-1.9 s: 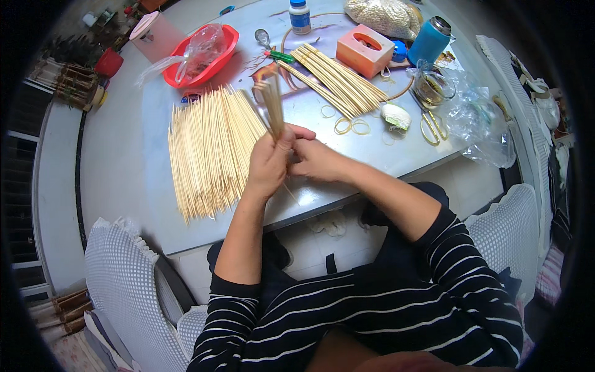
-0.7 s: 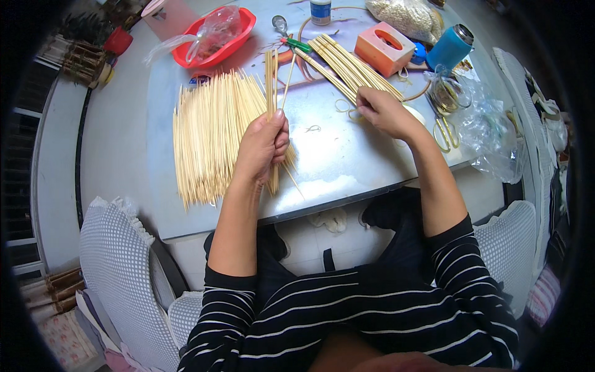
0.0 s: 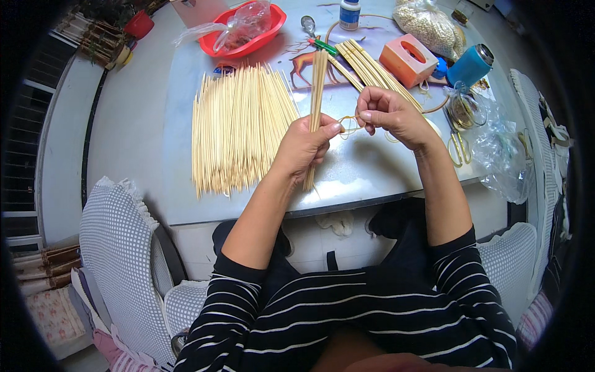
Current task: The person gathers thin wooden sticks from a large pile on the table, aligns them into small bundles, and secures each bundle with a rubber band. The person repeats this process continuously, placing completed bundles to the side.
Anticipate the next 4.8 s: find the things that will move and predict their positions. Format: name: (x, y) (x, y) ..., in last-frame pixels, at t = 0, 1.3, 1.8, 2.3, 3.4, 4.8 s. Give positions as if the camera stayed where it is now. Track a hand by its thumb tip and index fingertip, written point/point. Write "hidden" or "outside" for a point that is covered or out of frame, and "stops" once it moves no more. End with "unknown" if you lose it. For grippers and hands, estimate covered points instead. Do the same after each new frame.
bundle of wooden sticks: (315, 119) (314, 117) (326, 120) (313, 112) (336, 114) (336, 116)
rubber band: (353, 123) hidden (356, 140) (343, 127) hidden hidden
tangled yellow rubber bands: (347, 126) (371, 121) stops
left hand: (341, 125)/(339, 130) (335, 128)/(335, 129) (349, 136)/(347, 134) (337, 124)/(332, 129) (340, 121)/(348, 135) (339, 122)/(353, 135)
right hand: (361, 116)/(364, 113) (393, 131)/(391, 128) (360, 128)/(363, 127) (343, 114)/(340, 109) (342, 110)/(340, 111) (342, 107)/(338, 109)

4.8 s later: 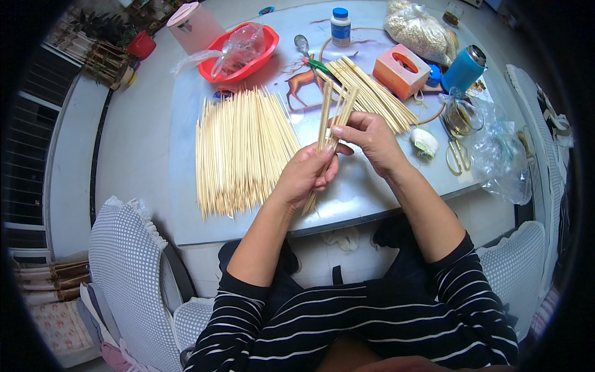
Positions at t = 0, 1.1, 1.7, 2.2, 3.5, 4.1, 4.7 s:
bundle of wooden sticks: (329, 138) (352, 143) (336, 133) (348, 142) (329, 127) (330, 142) (325, 140)
left hand: (332, 144)/(347, 155) (356, 167)/(361, 152) (329, 138)/(339, 162) (334, 151)/(331, 173) (323, 137)/(328, 160) (322, 150)/(305, 155) (324, 147)/(314, 155)
right hand: (334, 129)/(331, 131) (321, 151)/(340, 154) (367, 108)/(348, 89) (356, 133)/(353, 120) (356, 115)/(363, 115) (373, 114)/(375, 119) (362, 110)/(361, 105)

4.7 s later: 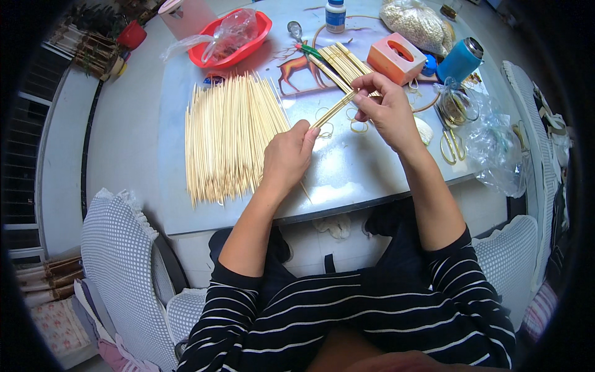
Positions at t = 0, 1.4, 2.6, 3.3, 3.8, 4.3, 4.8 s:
bundle of wooden sticks: (318, 124) (290, 135) (336, 126) (347, 129) (328, 127) (344, 114) (343, 121)
left hand: (317, 131)/(306, 140) (273, 108)/(298, 148) (332, 126)/(329, 161) (336, 136)/(348, 153) (336, 147)/(344, 139) (338, 145)/(345, 144) (340, 148)/(347, 156)
right hand: (356, 94)/(355, 89) (326, 133)/(336, 129) (357, 102)/(348, 80) (366, 94)/(357, 90) (329, 139)/(329, 126) (370, 80)/(362, 75) (352, 92)/(346, 93)

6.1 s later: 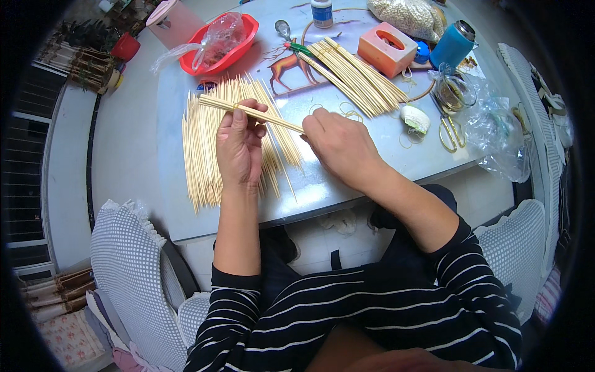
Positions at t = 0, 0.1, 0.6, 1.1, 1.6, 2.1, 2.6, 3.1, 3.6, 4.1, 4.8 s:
bundle of wooden sticks: (277, 121) (279, 122) (284, 127) (230, 143) (204, 152) (221, 148) (219, 151) (240, 130) (321, 50) (295, 83) (276, 101)
bundle of wooden sticks: hidden hidden hidden hidden hidden hidden hidden (276, 131) (276, 131) (276, 131) (277, 113)
left hand: (239, 110)/(252, 102) (236, 108)/(252, 102) (232, 111)/(250, 106) (230, 110)/(246, 104) (243, 109)/(264, 104) (228, 108)/(255, 98) (229, 109)/(249, 99) (218, 109)/(236, 101) (232, 107)/(245, 100) stops
right hand: (314, 137)/(317, 133) (318, 137)/(318, 132) (314, 141)/(319, 137) (300, 144)/(310, 155) (302, 137)/(311, 160) (302, 139)/(311, 160) (302, 138)/(312, 161) (321, 124)/(327, 138) (376, 70)/(377, 79) (330, 103)/(338, 99) (298, 133)/(306, 128)

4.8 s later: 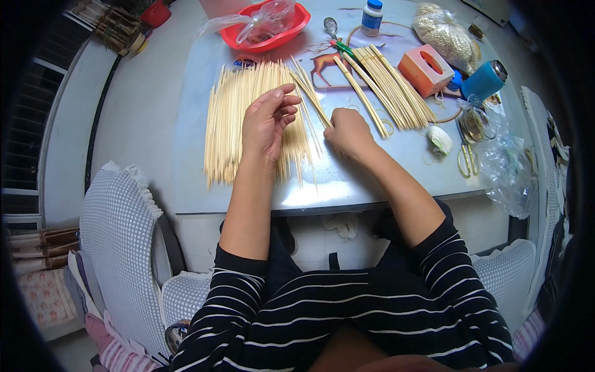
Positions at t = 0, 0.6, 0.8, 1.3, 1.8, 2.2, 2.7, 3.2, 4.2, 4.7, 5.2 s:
bundle of wooden sticks: (318, 104) (325, 105) (320, 106) (325, 102) (317, 102) (311, 104) (314, 111) (308, 111) (282, 112) (290, 117) (280, 121)
left hand: (280, 91)/(291, 87) (304, 94)/(311, 96) (316, 98)/(322, 104) (326, 103)/(327, 107) (306, 93)/(312, 95) (317, 98)/(314, 101) (324, 98)/(319, 97) (322, 98)/(323, 110) (285, 90)/(298, 104) (294, 93)/(308, 103) (273, 91)/(285, 104)
right hand: (330, 129)/(338, 126) (327, 127)/(333, 133) (323, 139)/(323, 140) (328, 142)/(328, 146) (327, 141)/(323, 146) (325, 139)/(319, 147) (326, 133)/(323, 145) (324, 135)/(322, 153) (357, 116)/(361, 113) (317, 138)/(322, 128) (330, 121)/(341, 114)

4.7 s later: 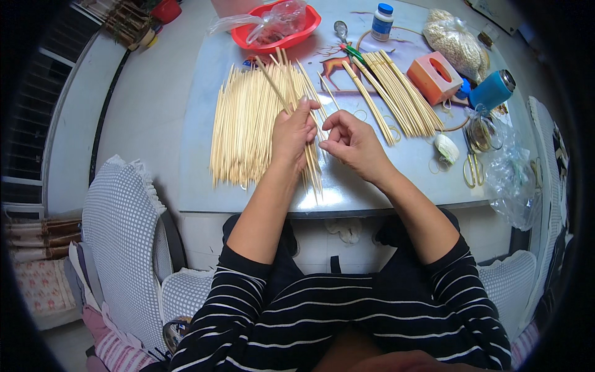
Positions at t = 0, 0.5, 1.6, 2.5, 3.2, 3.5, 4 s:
bundle of wooden sticks: (297, 121) (287, 125) (304, 122) (276, 108) (342, 123) (350, 132) (363, 128)
left hand: (302, 97)/(315, 107) (280, 93)/(292, 107) (319, 98)/(326, 109) (271, 85)/(290, 97) (380, 141)/(371, 145) (390, 140)/(379, 137) (396, 143)/(381, 150)
right hand: (324, 143)/(328, 132) (337, 126)/(348, 119) (350, 134)/(354, 132) (376, 131)/(378, 124) (333, 151)/(332, 121) (340, 148)/(338, 132) (345, 148)/(342, 132)

